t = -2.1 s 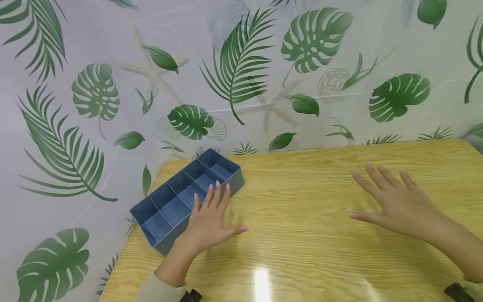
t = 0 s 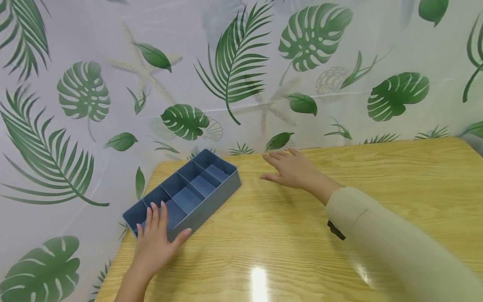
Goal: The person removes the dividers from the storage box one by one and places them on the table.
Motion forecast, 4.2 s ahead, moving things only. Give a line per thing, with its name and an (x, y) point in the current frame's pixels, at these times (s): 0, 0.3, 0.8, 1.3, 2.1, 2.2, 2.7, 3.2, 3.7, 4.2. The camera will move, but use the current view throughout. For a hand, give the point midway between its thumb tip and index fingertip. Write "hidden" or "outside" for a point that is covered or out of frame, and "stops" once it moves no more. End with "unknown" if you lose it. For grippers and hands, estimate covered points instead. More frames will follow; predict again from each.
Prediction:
blue storage box: (181, 200) (181, 200) (181, 200) (182, 202) (189, 203) (193, 204) (211, 206) (226, 205) (238, 203) (250, 203)
blue plastic divider: (205, 174) (205, 174) (205, 174) (205, 174) (213, 177) (218, 178) (236, 183) (253, 185) (267, 186) (281, 188)
blue plastic divider: (190, 187) (190, 187) (190, 187) (190, 187) (197, 190) (201, 190) (217, 193) (234, 194) (246, 192) (259, 194)
left hand: (189, 209) (174, 209) (159, 220) (155, 232) (168, 236) (170, 236) (181, 237) (190, 233) (199, 226) (207, 223)
right hand: (268, 165) (261, 160) (245, 163) (243, 164) (253, 174) (258, 175) (270, 179) (285, 186) (299, 191) (312, 198)

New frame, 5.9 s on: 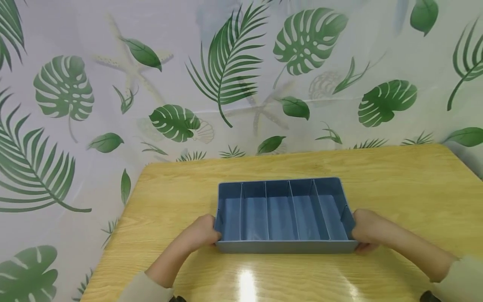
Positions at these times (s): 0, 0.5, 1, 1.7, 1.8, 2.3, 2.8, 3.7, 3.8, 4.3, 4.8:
blue storage box: (284, 216) (285, 223) (284, 229) stops
blue plastic divider: (321, 211) (325, 218) (324, 223) stops
blue plastic divider: (294, 211) (295, 218) (295, 224) stops
left hand: (227, 230) (227, 238) stops

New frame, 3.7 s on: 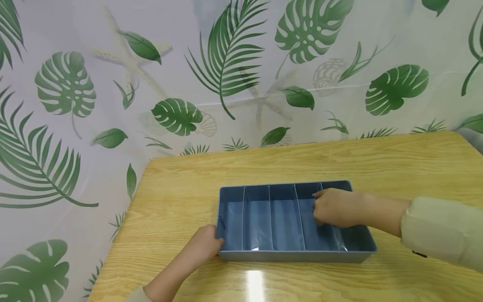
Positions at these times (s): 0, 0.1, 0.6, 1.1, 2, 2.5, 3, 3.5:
blue plastic divider: (331, 217) (330, 218) (331, 217) (330, 217) (331, 212) (332, 207) (342, 194) (346, 184)
right hand: (329, 217) (328, 217) (328, 219) (330, 217) (333, 212) (335, 207) (343, 198) (351, 182)

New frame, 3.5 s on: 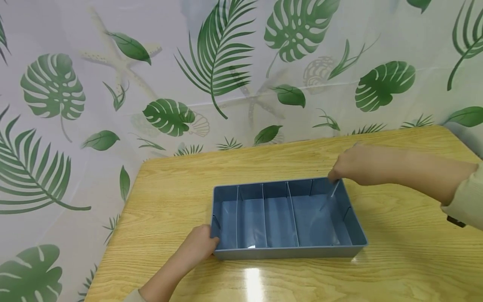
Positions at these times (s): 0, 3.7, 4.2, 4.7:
blue plastic divider: (336, 180) (367, 144) stops
right hand: (342, 178) (362, 146) unknown

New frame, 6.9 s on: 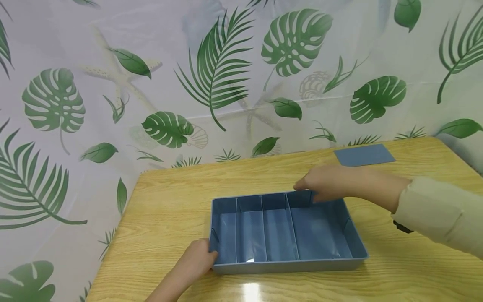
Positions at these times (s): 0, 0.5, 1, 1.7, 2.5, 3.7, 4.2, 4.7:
blue plastic divider: (293, 227) (293, 227) (293, 227) (293, 227) (293, 226) (292, 220) (293, 215) (300, 205)
right hand: (307, 193) (296, 204) (292, 219) (298, 227) (299, 227) (299, 222) (300, 216) (304, 208)

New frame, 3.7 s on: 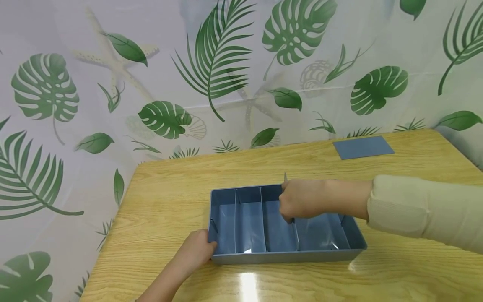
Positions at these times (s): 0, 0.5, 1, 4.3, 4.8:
blue plastic divider: (291, 212) (293, 206) (299, 197) hidden hidden
right hand: (298, 213) (299, 208) (304, 200) unknown

